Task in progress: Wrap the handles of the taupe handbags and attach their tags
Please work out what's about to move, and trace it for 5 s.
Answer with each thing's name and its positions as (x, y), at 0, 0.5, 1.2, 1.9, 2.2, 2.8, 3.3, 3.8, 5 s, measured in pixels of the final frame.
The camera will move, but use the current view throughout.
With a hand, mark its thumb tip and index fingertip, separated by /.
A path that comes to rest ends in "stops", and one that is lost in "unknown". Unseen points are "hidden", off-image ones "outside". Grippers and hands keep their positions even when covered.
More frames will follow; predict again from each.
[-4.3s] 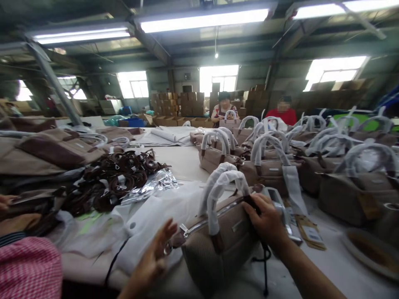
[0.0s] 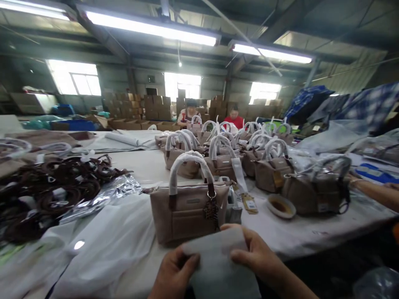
white wrapping sheet: (219, 266) (262, 249) (242, 252) (231, 262) (234, 261) (216, 267) (238, 271) (232, 256) (210, 249)
left hand: (202, 256)/(205, 257) (215, 200)/(207, 198) (221, 215)/(214, 214) (217, 212)/(216, 217) (216, 212)/(213, 217) (226, 217)/(219, 222) (220, 204)/(212, 210) (216, 209)/(214, 209) (195, 225)/(181, 210)
right hand: (229, 258)/(221, 237) (271, 224)/(265, 221) (232, 215)/(223, 205) (219, 220)/(216, 219) (224, 221)/(221, 219) (223, 239)/(213, 230) (242, 233)/(236, 232) (235, 222)/(231, 228) (209, 217)/(208, 211)

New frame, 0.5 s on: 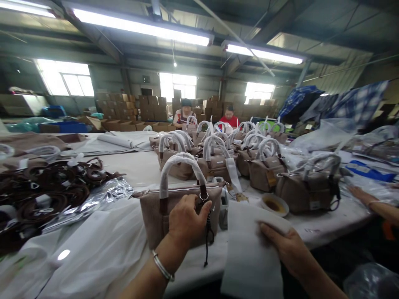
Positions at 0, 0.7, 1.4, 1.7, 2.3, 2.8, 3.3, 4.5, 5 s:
white wrapping sheet: (254, 252) (233, 257) (223, 267) (226, 266) (208, 273) (230, 276) (224, 262) (201, 255) (201, 259)
left hand: (206, 204)/(198, 202) (213, 219)/(206, 217) (208, 216)/(208, 221) (207, 216)/(204, 221) (217, 221)/(210, 227) (211, 208)/(203, 214) (207, 213)/(205, 213) (186, 231)/(172, 215) (183, 229)/(179, 238)
right hand: (263, 225)/(257, 223) (223, 218)/(214, 208) (210, 224)/(208, 222) (216, 225)/(213, 223) (215, 243)/(205, 235) (234, 236)/(228, 235) (226, 225)/(223, 232) (200, 221)/(199, 215) (201, 221)/(200, 214)

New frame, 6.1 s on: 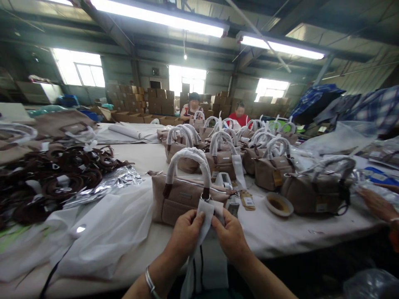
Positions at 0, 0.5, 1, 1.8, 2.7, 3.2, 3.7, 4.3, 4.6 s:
white wrapping sheet: (208, 247) (211, 247) (209, 242) (208, 244) (205, 247) (201, 244) (201, 239) stops
right hand: (210, 215)/(207, 209) (211, 216)/(215, 226) (212, 215)/(211, 217) (211, 219)/(206, 216) (208, 228)/(199, 222) (210, 218)/(200, 209) (234, 193)/(234, 202) (234, 211)/(231, 217) (232, 221)/(233, 229)

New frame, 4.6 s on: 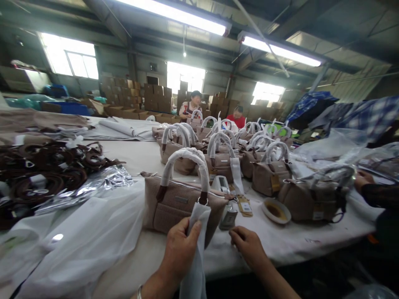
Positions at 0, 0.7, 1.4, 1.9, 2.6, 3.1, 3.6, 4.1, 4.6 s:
white wrapping sheet: (196, 252) (196, 256) (197, 260) (193, 262) (193, 263) (196, 257) (197, 250) (196, 245) (195, 244)
left hand: (202, 220)/(203, 224) (200, 222)/(204, 219) (204, 226)/(204, 224) (200, 222)/(203, 220) (203, 222)/(201, 227) (200, 253)/(202, 254) (202, 267)/(203, 274) (195, 262)/(196, 271) (193, 258)/(194, 266)
right hand: (230, 229)/(231, 239) (199, 217)/(201, 227) (197, 211)/(204, 220) (205, 219)/(202, 225) (215, 219)/(214, 225) (202, 217)/(207, 229) (197, 258)/(191, 262) (190, 252)/(189, 258) (234, 198)/(231, 205)

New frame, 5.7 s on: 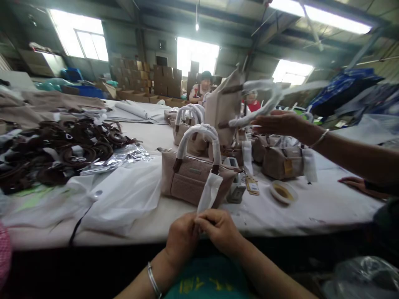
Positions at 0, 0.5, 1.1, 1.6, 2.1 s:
white wrapping sheet: (208, 197) (208, 200) (210, 198) (209, 207) (205, 209)
left hand: (200, 218)/(202, 222) (196, 222)/(195, 215) (196, 218)/(201, 210) (201, 219)/(203, 211) (202, 212)/(200, 223)
right hand: (199, 218)/(197, 228) (200, 215)/(201, 225) (204, 220)/(198, 223) (209, 216)/(211, 219) (209, 215)/(206, 220)

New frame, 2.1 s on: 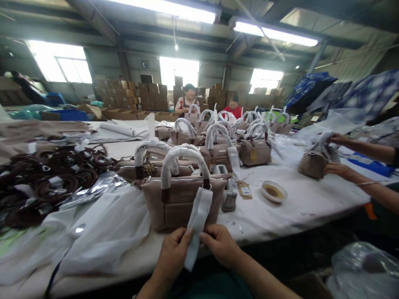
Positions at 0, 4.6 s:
taupe handbag with wrapped handles and charm: (182, 204) (196, 200)
white wrapping sheet: (198, 226) (220, 222)
left hand: (194, 229)/(194, 242) (160, 209)/(159, 204)
right hand: (202, 231)/(199, 237) (242, 170)/(241, 168)

